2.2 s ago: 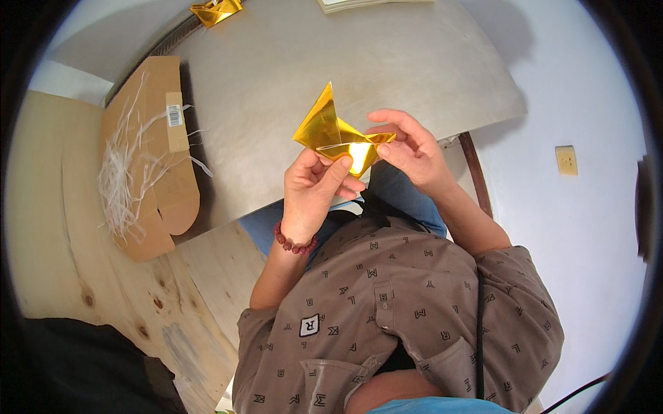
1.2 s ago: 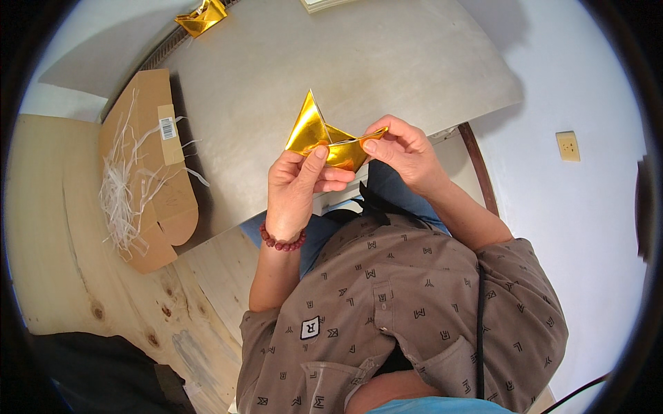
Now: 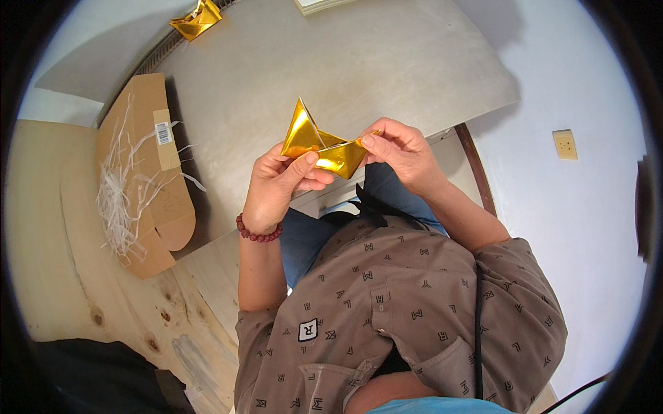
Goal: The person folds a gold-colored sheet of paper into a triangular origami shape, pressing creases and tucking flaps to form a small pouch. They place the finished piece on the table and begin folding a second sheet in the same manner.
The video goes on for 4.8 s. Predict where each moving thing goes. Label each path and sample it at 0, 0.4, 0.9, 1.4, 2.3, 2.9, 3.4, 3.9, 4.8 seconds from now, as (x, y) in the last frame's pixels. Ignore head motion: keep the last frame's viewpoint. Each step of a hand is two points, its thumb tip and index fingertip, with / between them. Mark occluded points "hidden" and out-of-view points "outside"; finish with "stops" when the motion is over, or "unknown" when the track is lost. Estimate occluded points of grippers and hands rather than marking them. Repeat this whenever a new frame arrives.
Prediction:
gold foil origami pouch: (322, 146) (321, 146) (327, 137) (338, 134) (327, 144) (326, 135) (335, 136) (332, 128) (327, 118)
left hand: (308, 153)/(316, 143) (308, 152)/(317, 146) (317, 144)/(322, 135) (329, 150)/(330, 142) (315, 152)/(321, 143) (314, 144)/(321, 136) (320, 138)/(327, 135) (318, 131)/(324, 128) (310, 127)/(317, 124)
right hand: (366, 137)/(356, 145) (367, 136)/(358, 146) (370, 140)/(362, 140) (370, 141)/(362, 141) (372, 135)/(360, 133) (377, 123)/(364, 136) (368, 140)/(360, 142) (364, 145)/(354, 139) (357, 148)/(357, 143)

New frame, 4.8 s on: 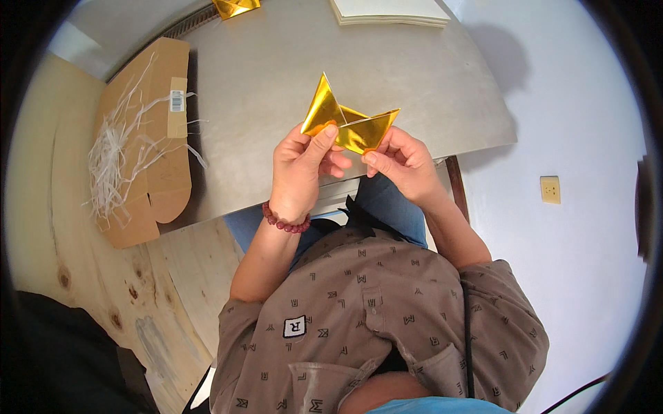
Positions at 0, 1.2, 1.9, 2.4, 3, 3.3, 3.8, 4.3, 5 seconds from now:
gold foil origami pouch: (345, 123) (340, 131) (329, 139) (317, 146) (303, 142) (304, 146) stops
left hand: (329, 127)/(333, 126) (313, 127)/(332, 131) (316, 134)/(321, 135) (317, 168)/(299, 129) (332, 200)/(328, 152) (336, 213)/(335, 162) stops
right hand: (366, 157)/(366, 152) (367, 143)/(376, 145) (353, 150)/(346, 137) (352, 189)/(339, 148) (348, 194)/(330, 157) (362, 174)/(338, 147) (335, 147)/(343, 105) (332, 146)/(346, 98) (338, 136)/(347, 98)

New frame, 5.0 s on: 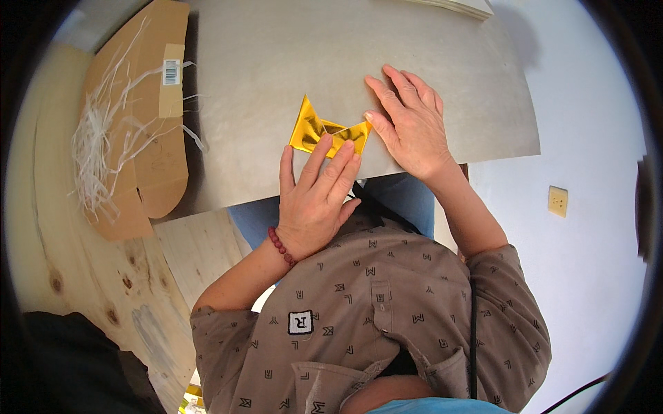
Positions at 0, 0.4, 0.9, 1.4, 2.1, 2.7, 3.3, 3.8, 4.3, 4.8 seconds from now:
left hand: (349, 204)/(357, 156) (347, 202)/(358, 156) (346, 201)/(358, 156) (351, 201)/(362, 157) (339, 189)/(312, 132) (337, 189)/(314, 132) unknown
right hand: (361, 123)/(375, 80) (354, 132)/(373, 78) (371, 112)/(382, 73) (354, 132)/(340, 131) (339, 139)/(314, 117) (331, 143)/(312, 113) (333, 139)/(313, 107) (332, 134)/(314, 100) (332, 137)/(310, 104) (335, 135)/(309, 109)

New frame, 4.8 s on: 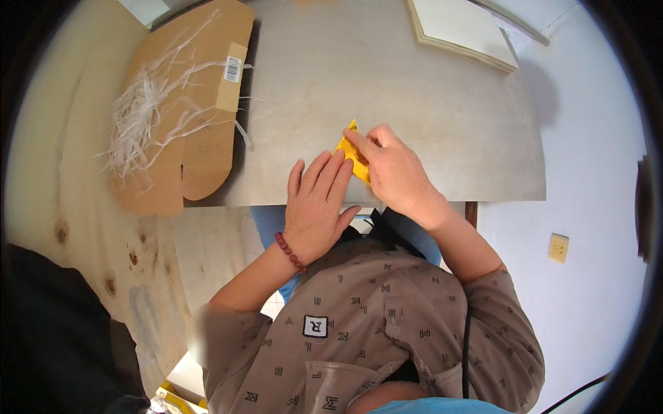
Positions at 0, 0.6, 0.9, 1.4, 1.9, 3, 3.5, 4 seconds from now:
gold foil origami pouch: (356, 160) (342, 143) (391, 163) (387, 176) (388, 175) (388, 170) (364, 136) (385, 103)
left hand: (353, 210)/(350, 163) (323, 155)/(331, 154) (363, 165)/(370, 156) (397, 192)/(392, 172) (400, 187)/(396, 176) (399, 189)/(393, 174) (389, 157)/(377, 140) (365, 107)/(364, 88)
right hand: (369, 161)/(350, 133) (429, 165)/(416, 149) (413, 180)/(402, 166) (415, 182)/(405, 162) (413, 181)/(406, 167) (410, 171)/(419, 181) (432, 143)/(424, 150) (419, 112)/(410, 113)

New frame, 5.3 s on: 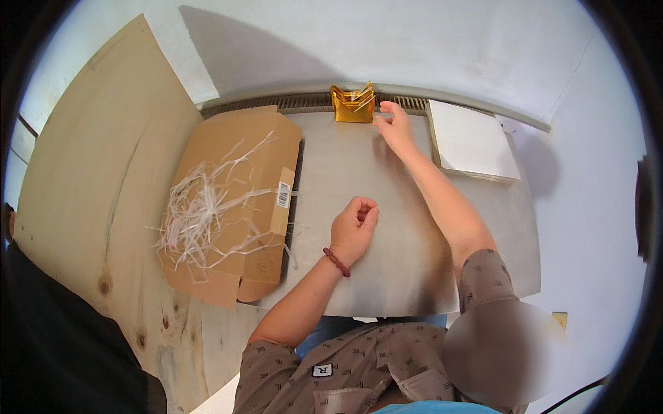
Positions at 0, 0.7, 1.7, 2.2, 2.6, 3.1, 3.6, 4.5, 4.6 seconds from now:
gold foil sheet with white back: (470, 140) (470, 134) (468, 135) (470, 135) (470, 135) (467, 134) (448, 204) (405, 265) (401, 263)
left hand: (375, 211)/(373, 207) (371, 205)/(370, 204) (368, 199)/(367, 198) (367, 199)/(366, 198) (367, 200)/(366, 200) (368, 201)/(367, 200) (381, 198)/(387, 200) (381, 233)/(385, 222) (374, 228)/(378, 217)
right hand: (380, 117)/(380, 106) (475, 167)/(472, 158) (474, 160)/(475, 157) (484, 161)/(486, 158) (482, 155)/(486, 155) (474, 156)/(474, 155) (442, 242)/(443, 238) (436, 277)/(433, 273) (433, 277)/(430, 271)

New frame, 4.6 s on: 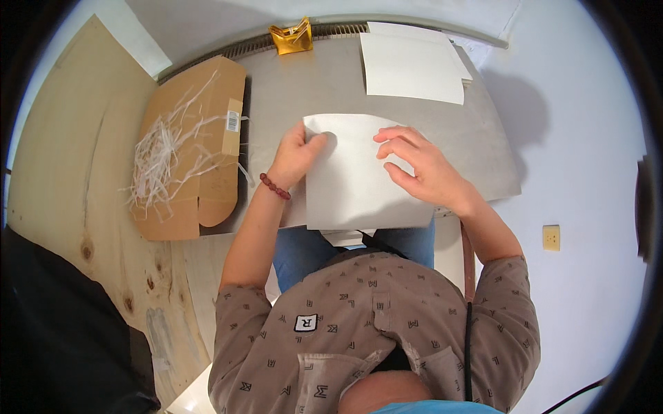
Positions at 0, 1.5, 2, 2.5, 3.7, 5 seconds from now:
gold foil sheet with white back: (365, 174) (359, 168) (354, 152) (354, 163) (363, 178) (380, 199)
left hand: (324, 136)/(328, 128) (354, 136)/(348, 116) (411, 239)/(419, 220) (384, 400)/(400, 383) (381, 133)/(381, 122) (403, 156)/(405, 158)
right hand: (389, 168)/(382, 160) (412, 218)/(402, 188) (413, 217)/(404, 193) (412, 216)/(404, 194) (414, 220)/(403, 199) (422, 152)/(425, 120)

